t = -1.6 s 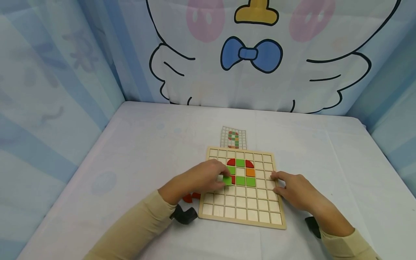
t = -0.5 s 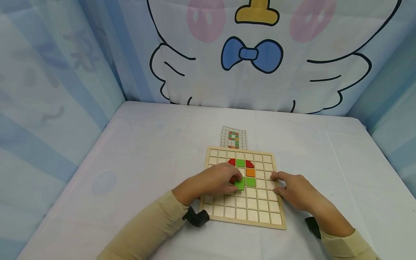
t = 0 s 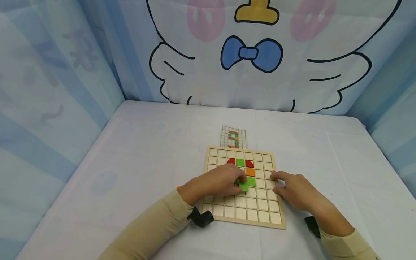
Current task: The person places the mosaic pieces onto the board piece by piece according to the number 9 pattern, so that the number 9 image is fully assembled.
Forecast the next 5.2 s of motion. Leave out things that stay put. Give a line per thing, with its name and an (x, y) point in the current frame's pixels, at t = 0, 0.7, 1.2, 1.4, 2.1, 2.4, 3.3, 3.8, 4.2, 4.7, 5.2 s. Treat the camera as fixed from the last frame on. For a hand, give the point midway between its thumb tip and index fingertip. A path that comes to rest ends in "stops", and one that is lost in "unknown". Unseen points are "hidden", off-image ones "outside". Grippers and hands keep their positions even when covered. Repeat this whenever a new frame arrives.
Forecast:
green square tile: (244, 187) (250, 192) stops
left hand: (244, 187) (250, 191) (250, 192) (250, 192) (252, 192) (252, 193) (253, 192) (252, 192) (252, 192) (252, 190) (246, 183)

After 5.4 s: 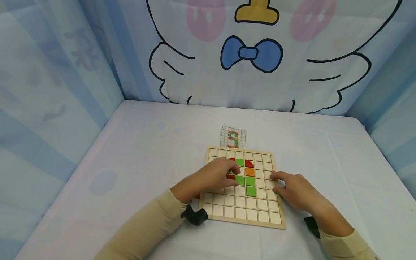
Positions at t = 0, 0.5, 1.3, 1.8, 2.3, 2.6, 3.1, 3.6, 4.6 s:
green square tile: (195, 184) (195, 184) (195, 184) (195, 184) (194, 182) (193, 181) (193, 180) (193, 181) (205, 180)
left hand: (239, 179) (223, 173) (205, 174) (198, 179) (197, 180) (196, 180) (195, 180) (194, 180) (207, 181)

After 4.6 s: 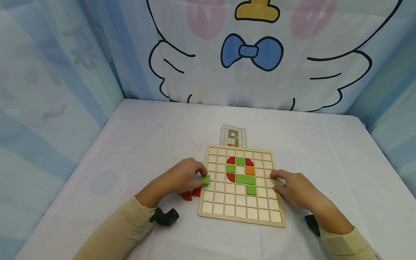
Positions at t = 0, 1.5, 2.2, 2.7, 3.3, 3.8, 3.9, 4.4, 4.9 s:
green square tile: (205, 179) (244, 192) (249, 198) stops
left hand: (207, 180) (243, 191) (249, 196) (251, 198) (251, 200) (250, 200) (250, 200) (251, 196) (236, 182)

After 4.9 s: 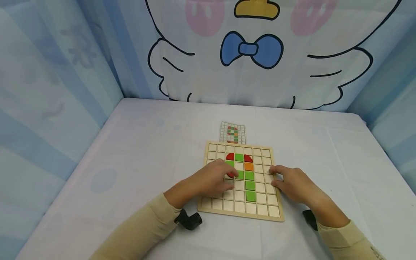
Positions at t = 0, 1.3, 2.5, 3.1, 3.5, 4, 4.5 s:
red quarter-circle tile: (196, 189) (196, 189) (196, 189) (196, 187) (194, 183) (194, 178) (193, 179)
left hand: (236, 181) (208, 175) (202, 183) (201, 185) (199, 182) (198, 178) (196, 178)

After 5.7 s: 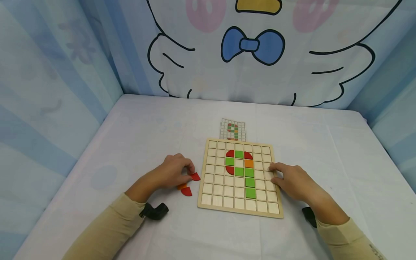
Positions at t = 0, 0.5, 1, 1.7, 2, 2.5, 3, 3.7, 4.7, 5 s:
red quarter-circle tile: (196, 177) (196, 178) (196, 176) (204, 177) (210, 179) (222, 187) (234, 195) (245, 202) stops
left hand: (194, 176) (196, 177) (196, 176) (205, 177) (211, 180) (223, 187) (234, 196) (244, 203) stops

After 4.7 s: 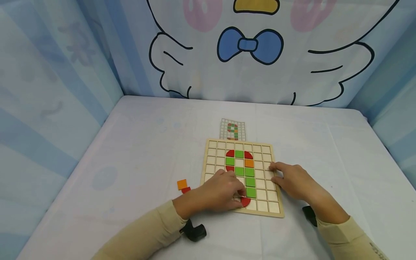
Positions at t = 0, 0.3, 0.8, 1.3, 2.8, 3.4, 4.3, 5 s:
left hand: (243, 201) (243, 201) (246, 201) (247, 202) (249, 203) (243, 195) (223, 182) (208, 178)

